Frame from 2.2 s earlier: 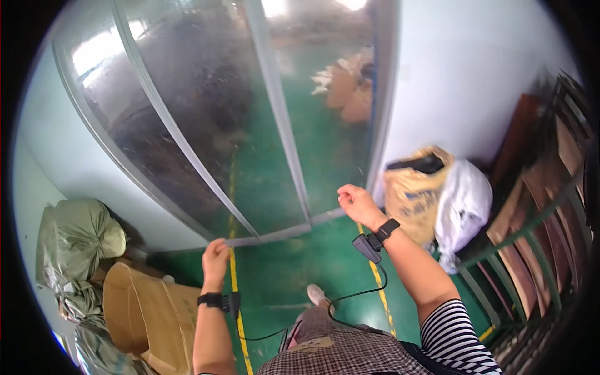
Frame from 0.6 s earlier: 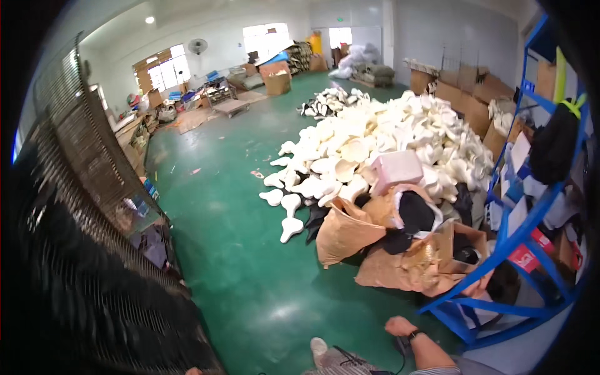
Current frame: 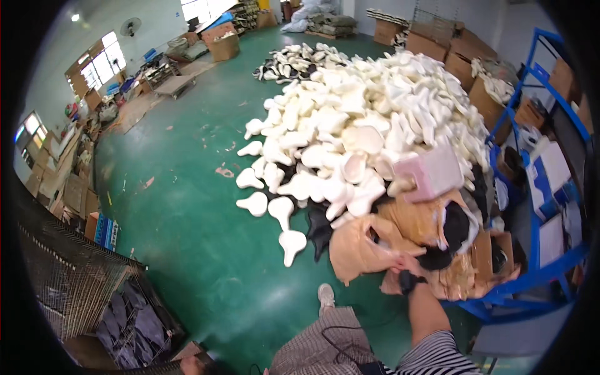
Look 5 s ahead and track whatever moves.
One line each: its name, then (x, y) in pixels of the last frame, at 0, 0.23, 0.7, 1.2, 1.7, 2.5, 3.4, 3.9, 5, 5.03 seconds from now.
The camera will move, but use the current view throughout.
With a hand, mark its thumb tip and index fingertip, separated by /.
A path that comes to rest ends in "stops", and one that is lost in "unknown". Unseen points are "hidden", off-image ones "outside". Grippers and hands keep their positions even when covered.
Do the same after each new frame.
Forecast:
pink plastic stool: (429, 174) (429, 174) (429, 174) (416, 170) (412, 146) (241, 136) (198, 192) hidden hidden hidden
left hand: (198, 363)/(198, 363) (173, 299)/(174, 298) (223, 259)/(222, 261) (206, 252)/(205, 255) (226, 253)/(223, 258) (179, 197)/(181, 200) (217, 139)/(215, 142) (255, 129)/(260, 130) (260, 144)/(267, 138) (261, 145)/(268, 139)
right hand: (400, 254)/(395, 258) (433, 220)/(430, 222) (443, 194)/(440, 196) (436, 185)/(433, 188) (436, 164)/(433, 172) (245, 161)/(254, 154) (195, 178)/(197, 185) (226, 190)/(227, 194) (284, 150)/(289, 142) (287, 154)/(292, 146)

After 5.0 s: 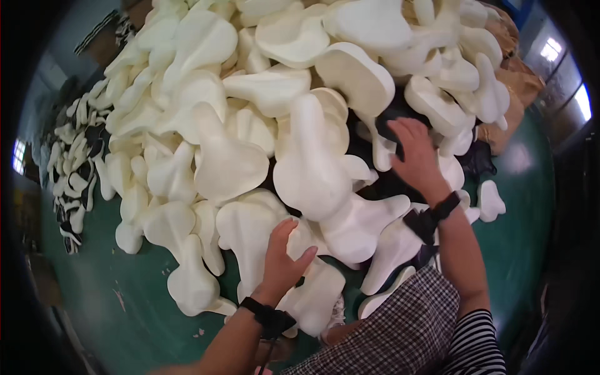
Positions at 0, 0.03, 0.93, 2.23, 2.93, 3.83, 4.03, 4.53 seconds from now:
black plastic saddle base: (396, 125) (396, 125) (383, 230) (184, 239) (184, 282) (191, 275) (226, 269) (185, 216)
white foam saddle pad: (312, 169) (312, 169) (312, 169) (242, 217) (266, 256) (267, 247) (291, 250) (190, 207)
left hand: (310, 250)/(295, 221) (313, 248)/(295, 218) (234, 229)/(226, 217) (200, 243)/(219, 231) (202, 234)/(198, 222) (203, 237)/(197, 224) (230, 257)/(229, 244) (166, 263)/(165, 255)
right hand: (395, 153)/(389, 123) (407, 150)/(398, 123) (414, 217)/(419, 207) (264, 212)/(272, 192) (291, 252)/(293, 231) (313, 230)/(303, 220) (329, 212)/(314, 218) (344, 226)/(333, 218)

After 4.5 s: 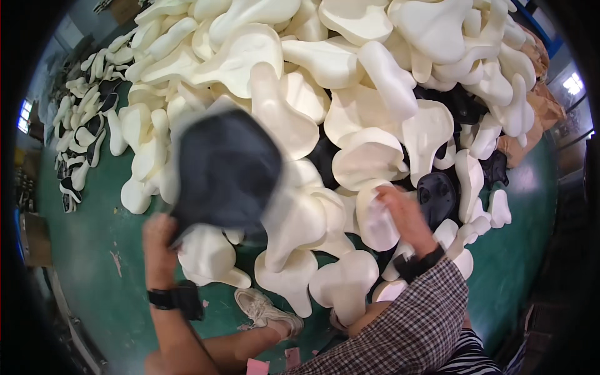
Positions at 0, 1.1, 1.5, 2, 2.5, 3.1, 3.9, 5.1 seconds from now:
black plastic saddle base: (437, 197) (343, 190) (319, 204) (289, 221) (290, 222) (292, 252) (306, 227) (314, 246)
white foam saddle pad: (295, 220) (274, 260) (280, 266) (284, 220) (289, 218) (291, 247) (303, 225) (311, 240)
left hand: (189, 226)/(187, 217) (242, 249)/(245, 246) (264, 279)/(260, 275) (253, 217)/(270, 214) (247, 216)/(260, 209) (245, 209)/(238, 197) (246, 205)/(240, 195) (274, 260)/(273, 268)
right hand: (387, 204)/(377, 195) (376, 195)/(376, 180) (364, 193)/(359, 185) (331, 197)/(330, 191) (329, 207)/(328, 196) (336, 232)/(333, 213) (355, 206)/(333, 209) (343, 205)/(331, 220)

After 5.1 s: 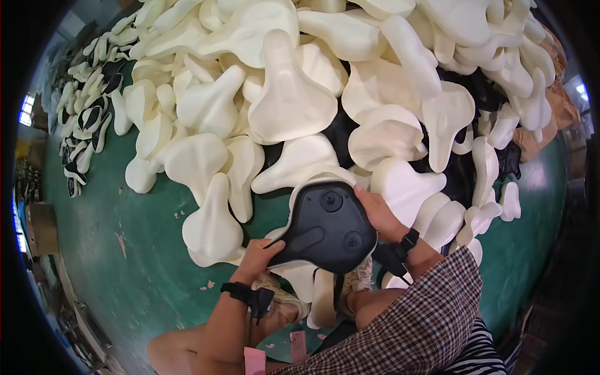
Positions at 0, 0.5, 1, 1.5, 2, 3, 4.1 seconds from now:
black plastic saddle base: (323, 228) (248, 222) (163, 209) (97, 194) stops
white foam saddle pad: (321, 220) (247, 217) (164, 209) (98, 198) stops
black plastic saddle base: hidden hidden (407, 180) (404, 193) (344, 207) (334, 165) (312, 222)
white foam saddle pad: hidden (329, 201) (310, 215) (281, 210) (296, 209) (290, 183) (312, 216)
white foam saddle pad: (405, 187) (391, 195) (386, 222) (380, 131) (380, 131) hidden hidden
left hand: (280, 242)/(279, 250) (225, 203)/(225, 191) (282, 203)/(285, 183) (249, 227)/(246, 215) (272, 232)/(267, 215) (250, 180)/(267, 175) (259, 176)/(241, 150)
right hand: (357, 184)/(342, 200) (392, 186)/(399, 162) (413, 182)/(420, 177) (416, 181)/(418, 167) (348, 190)/(354, 169) (399, 151)/(394, 136) (365, 200)/(357, 184)

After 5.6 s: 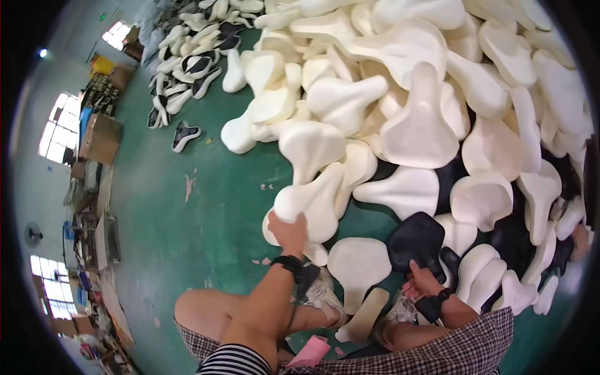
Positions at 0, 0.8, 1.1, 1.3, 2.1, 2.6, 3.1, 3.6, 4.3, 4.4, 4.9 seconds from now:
black plastic saddle base: (417, 242) (454, 212) (445, 211) (435, 211) (420, 223) (412, 224) (402, 252) (428, 270) hidden hidden hidden
white foam saddle pad: (309, 206) (360, 213) (366, 205) (371, 202) (421, 222) (416, 221) (405, 248) (428, 264) hidden hidden hidden
white foam saddle pad: (359, 267) (359, 267) (359, 267) (359, 267) (359, 267) (359, 267) (359, 267) (359, 267) (359, 267) (359, 267) (358, 246)
white foam saddle pad: (481, 199) (481, 199) (481, 199) (481, 199) (481, 199) (481, 199) (481, 199) (481, 199) (460, 194) (462, 189) (467, 209)
left hand: (300, 214)/(277, 210) (346, 209)/(324, 200) (354, 211)/(342, 201) (367, 226)/(359, 214) (390, 206)/(401, 209) (382, 211)/(397, 215) (381, 203)/(377, 183) (392, 258)/(388, 257) (356, 242)/(356, 226) (386, 273)/(401, 260) (358, 241)/(366, 233)
right hand: (411, 261)/(407, 280) (480, 228)/(477, 219) (477, 218)/(480, 208) (466, 222)/(468, 213) (451, 219)/(455, 212) (448, 224)/(441, 220) (441, 247)/(436, 237) (462, 244)/(455, 242) (481, 206)/(489, 188) (478, 206)/(481, 181) (476, 241)/(480, 243)

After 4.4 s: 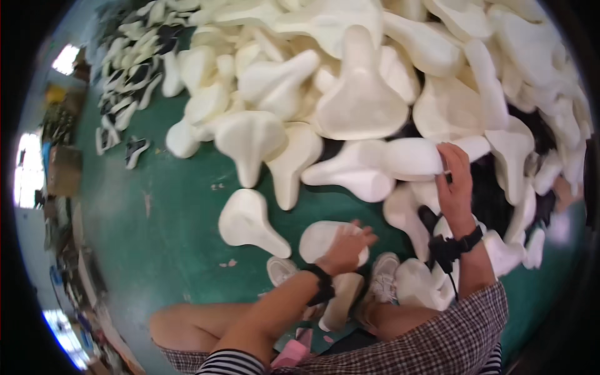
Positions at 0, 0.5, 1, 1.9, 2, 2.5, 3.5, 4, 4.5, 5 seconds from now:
black plastic saddle base: hidden hidden hidden (400, 196) (396, 204) (377, 196) (365, 189) (355, 235) (389, 249) (383, 238)
white foam saddle pad: (326, 242) (306, 237) (244, 154) (306, 176) (308, 181) (331, 181) (364, 184) (355, 229) (386, 241) (380, 230)
white foam saddle pad: (420, 157) (432, 176) (416, 185) (338, 253) stops
left hand: (354, 255)/(367, 238) (314, 227)/(322, 218) (206, 167)/(217, 153) (264, 182)/(271, 173) (268, 187)/(275, 178) (320, 210)/(320, 200) (302, 187)/(333, 176) (294, 170)/(281, 147) (340, 236)/(339, 220) (332, 235)/(329, 231)
right hand: (442, 173)/(442, 146) (446, 207)/(451, 210) (441, 177)/(446, 166) (427, 202)/(428, 194) (423, 208)/(424, 204) (426, 184)/(422, 175) (414, 192)/(420, 171) (418, 220)/(407, 195) (437, 213)/(426, 200) (426, 191)/(412, 201)

